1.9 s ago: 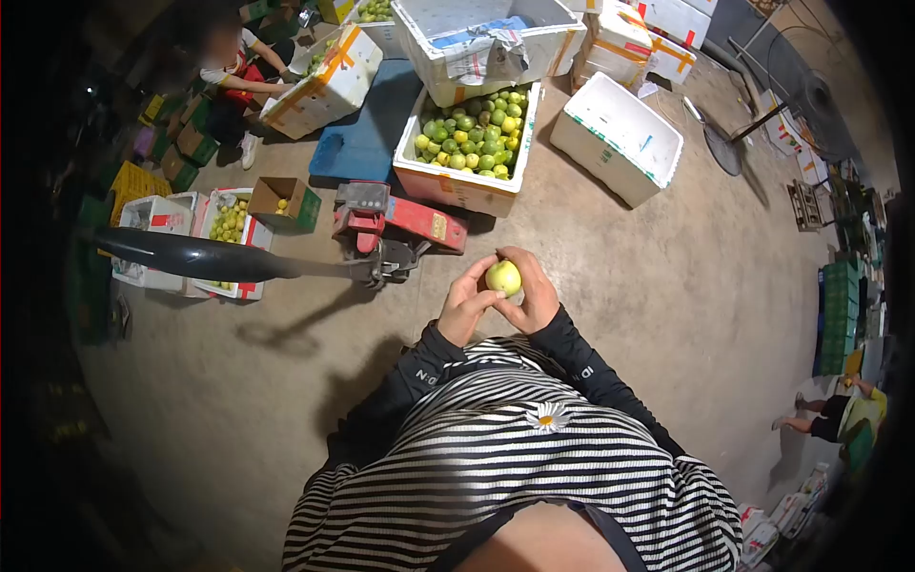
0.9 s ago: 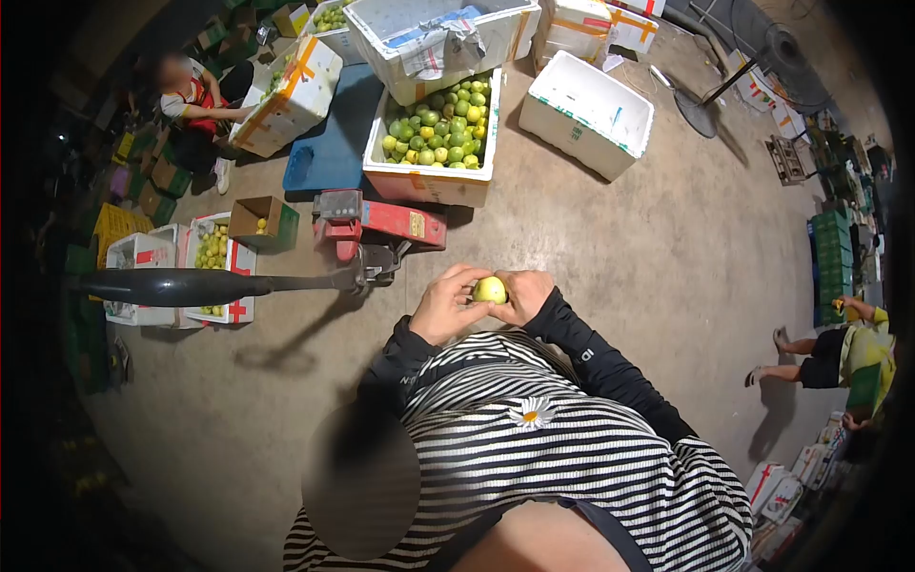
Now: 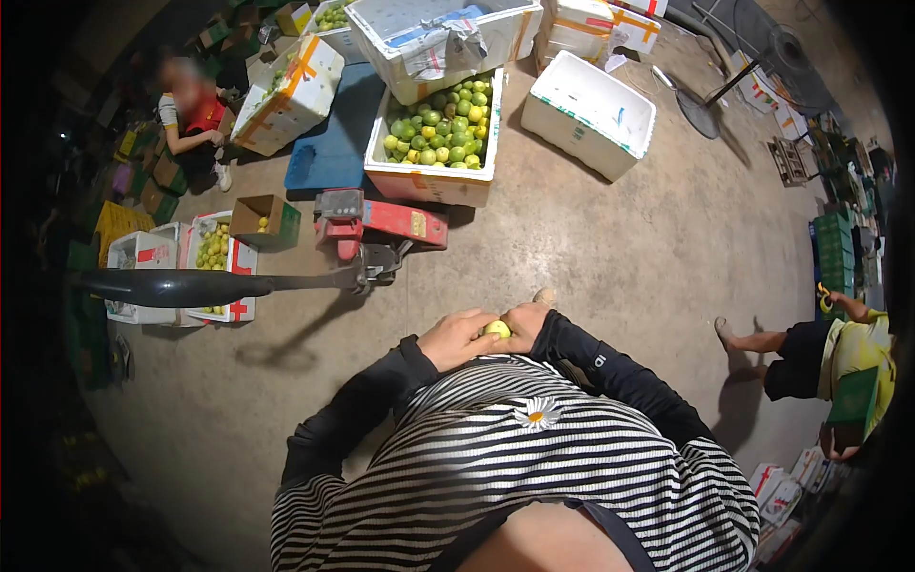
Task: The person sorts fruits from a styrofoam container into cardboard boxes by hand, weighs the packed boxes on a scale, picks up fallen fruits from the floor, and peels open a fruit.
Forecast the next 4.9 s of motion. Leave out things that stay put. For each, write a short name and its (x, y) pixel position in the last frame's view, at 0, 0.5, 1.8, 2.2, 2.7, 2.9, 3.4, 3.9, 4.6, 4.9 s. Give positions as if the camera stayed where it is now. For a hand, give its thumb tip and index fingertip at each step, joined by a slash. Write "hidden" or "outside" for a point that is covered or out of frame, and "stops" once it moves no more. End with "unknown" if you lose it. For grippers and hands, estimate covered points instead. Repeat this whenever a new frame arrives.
yellow-green passion fruit: (497, 332) (493, 330) (490, 329) (486, 307) (462, 279) (458, 263) (438, 242) (434, 249) (430, 265) (422, 266)
left hand: (492, 339)/(495, 323) (492, 332)/(492, 321) (487, 331)/(482, 322) (479, 309)/(475, 287) (490, 288)/(484, 252) (490, 276)/(475, 225) (420, 232)/(428, 222) (435, 236)/(426, 242) (407, 244)/(422, 254) (380, 246)/(409, 252)
right hand: (490, 349)/(511, 335) (483, 348)/(507, 338) (482, 343)/(502, 333) (475, 319)/(484, 300) (447, 290)/(455, 275) (448, 276)/(457, 256) (454, 253)/(449, 221) (442, 255)/(450, 237) (450, 254)/(449, 253) (457, 250)/(441, 256)

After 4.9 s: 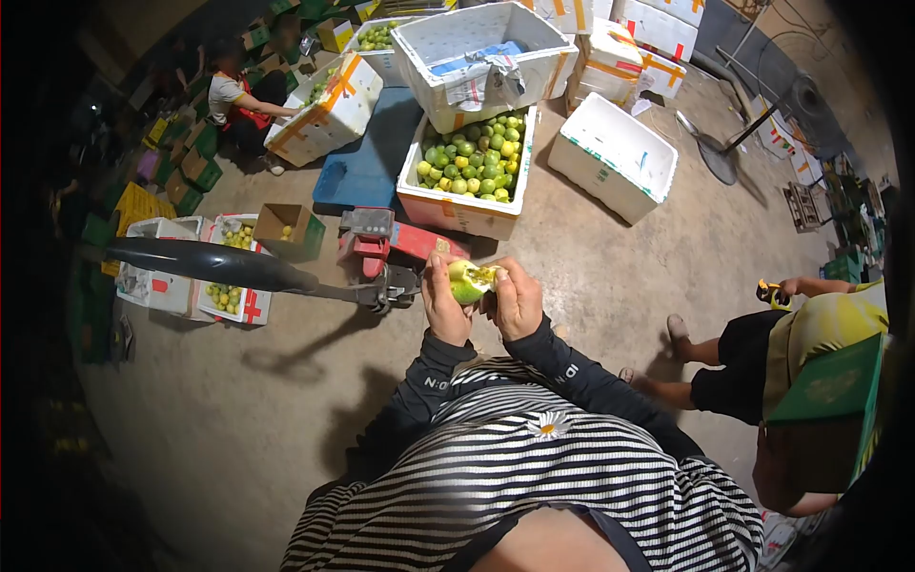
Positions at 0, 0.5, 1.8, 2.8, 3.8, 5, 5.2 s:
yellow-green passion fruit: (467, 282) hidden (463, 266) (477, 282) (495, 321) (616, 480) (621, 504)
left hand: (430, 259)/(455, 268) outside (448, 231)/(471, 257) (483, 260)/(468, 270) (492, 299)/(487, 308) (630, 459)/(618, 473) (638, 485)/(622, 499)
right hand: (503, 270)/(485, 274) outside (537, 250)/(526, 248) (486, 301)/(486, 275) (498, 336)/(502, 315) (619, 490)/(629, 483) (626, 513)/(634, 508)

